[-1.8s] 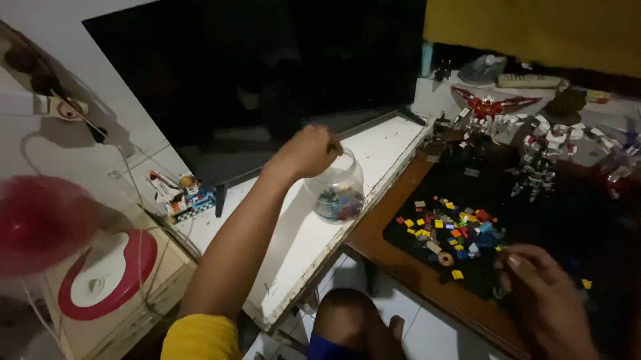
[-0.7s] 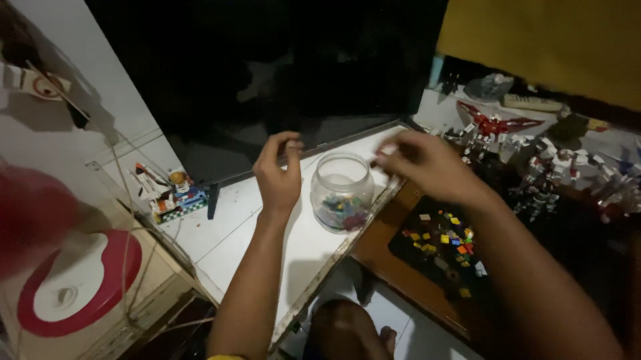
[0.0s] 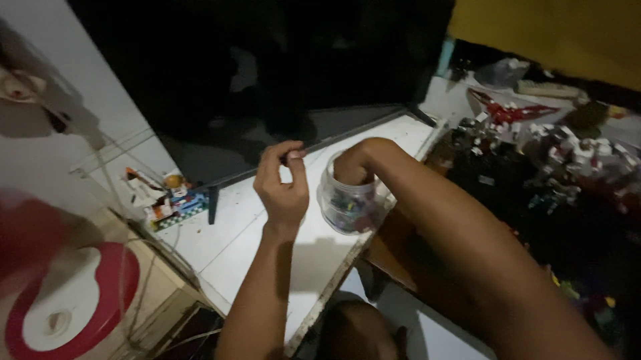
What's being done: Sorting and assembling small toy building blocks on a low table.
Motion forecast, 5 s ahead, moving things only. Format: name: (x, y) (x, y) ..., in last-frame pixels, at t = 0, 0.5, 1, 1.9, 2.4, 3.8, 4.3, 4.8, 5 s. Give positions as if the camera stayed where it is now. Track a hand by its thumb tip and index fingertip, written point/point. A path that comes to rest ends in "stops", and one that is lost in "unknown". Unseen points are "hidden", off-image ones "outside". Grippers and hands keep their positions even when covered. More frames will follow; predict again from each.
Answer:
small gray block: hidden hidden hidden (573, 358) outside hidden hidden hidden hidden
left hand: (293, 150)/(296, 145) (354, 184)/(362, 179) (486, 261)/(495, 259) (542, 340)/(540, 327) (585, 324)/(595, 318) (356, 172)/(361, 175) (377, 165)/(376, 166) (338, 181)/(335, 179) (312, 185)/(312, 185)
right hand: (343, 181)/(341, 185) (457, 113)/(446, 114) (610, 288)/(599, 276) outside/(588, 359) outside/(620, 357) (540, 319)/(519, 314) (578, 321)/(555, 315) (443, 206)/(429, 193) (368, 181)/(353, 177)

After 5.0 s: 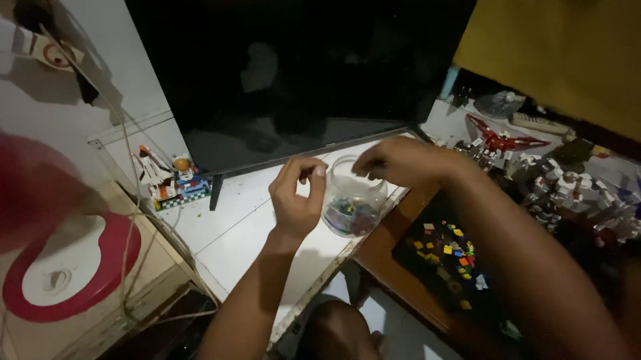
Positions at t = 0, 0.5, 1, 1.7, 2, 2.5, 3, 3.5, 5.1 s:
small yellow block: (580, 326) (580, 326) (580, 326) (580, 326) (580, 326) (600, 327) (623, 327) hidden hidden
left hand: (322, 167)/(322, 167) (315, 171)/(315, 173) (397, 194)/(399, 195) (595, 291)/(598, 288) (609, 317)/(616, 317) (610, 335)/(628, 342) outside outside (370, 184)/(388, 185)
right hand: (370, 175)/(358, 171) (355, 186)/(350, 190) (504, 180)/(488, 171) outside outside outside outside outside (622, 319)/(604, 302)

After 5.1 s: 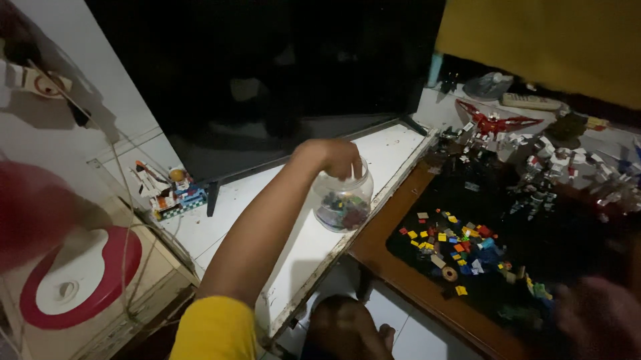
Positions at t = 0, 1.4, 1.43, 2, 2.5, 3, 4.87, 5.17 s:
green angled block: (616, 327) (616, 327) (616, 327) (616, 327) (616, 327) outside hidden hidden
left hand: (338, 180)/(358, 180) (295, 175)/(298, 170) (302, 177)/(306, 173) (589, 252)/(593, 254) (606, 281)/(610, 281) (600, 313)/(617, 318) (352, 174)/(350, 177) (354, 169)/(364, 168)
right hand: (584, 289)/(570, 275) (426, 155)/(412, 150) (453, 158)/(437, 151) (629, 340)/(632, 333) (607, 336)/(621, 342) outside unknown

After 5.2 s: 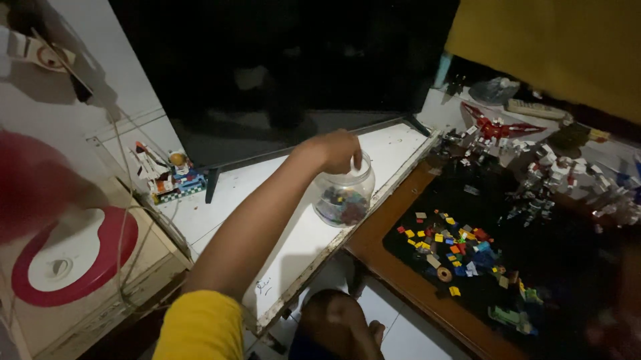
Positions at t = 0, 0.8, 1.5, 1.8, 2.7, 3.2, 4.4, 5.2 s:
left hand: (344, 167)/(355, 168) (293, 149)/(293, 150) (329, 166)/(331, 165) (426, 207)/(434, 202) (412, 190)/(411, 187) (435, 202)/(431, 194) (348, 158)/(348, 156) (338, 145)/(333, 146)

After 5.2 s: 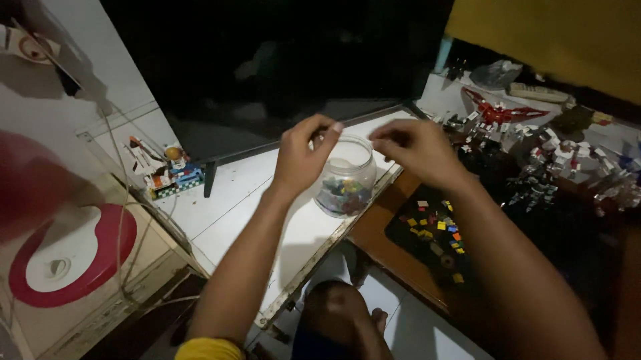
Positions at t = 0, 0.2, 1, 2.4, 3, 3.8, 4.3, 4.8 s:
red square block: hidden hidden hidden hidden (413, 202) (336, 145) hidden hidden
left hand: (343, 131)/(338, 132) (321, 138)/(321, 142) (419, 188)/(432, 177) (414, 212)/(419, 206) (412, 206)/(416, 193) (335, 150)/(333, 144) (343, 154)/(344, 147) (344, 155)/(345, 146)
right hand: (381, 141)/(376, 135) (349, 146)/(346, 139) (472, 215)/(468, 210) (421, 213)/(425, 205) (420, 204)/(426, 202) (422, 198)/(414, 190) (394, 154)/(391, 142) (407, 158)/(403, 149)

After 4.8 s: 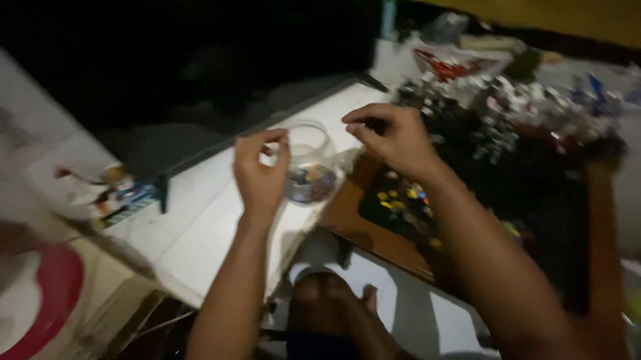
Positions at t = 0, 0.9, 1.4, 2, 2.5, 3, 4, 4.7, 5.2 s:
small pale block: hidden hidden hidden (387, 176) (354, 158) (282, 148) hidden hidden hidden
left hand: (288, 144)/(286, 135) (377, 190)/(390, 179) (374, 194)/(377, 184) (383, 182)/(386, 171) (374, 154)/(376, 144) (296, 141)/(296, 142) (301, 134)/(297, 131) (385, 193)/(395, 181) (383, 193)/(395, 181)
right hand: (352, 136)/(347, 126) (425, 183)/(422, 173) (427, 181)/(424, 171) (400, 188)/(394, 178) (395, 192)/(396, 186) (389, 179)/(389, 171) (322, 132)/(318, 124) (468, 191)/(459, 184) (457, 229)/(448, 214)

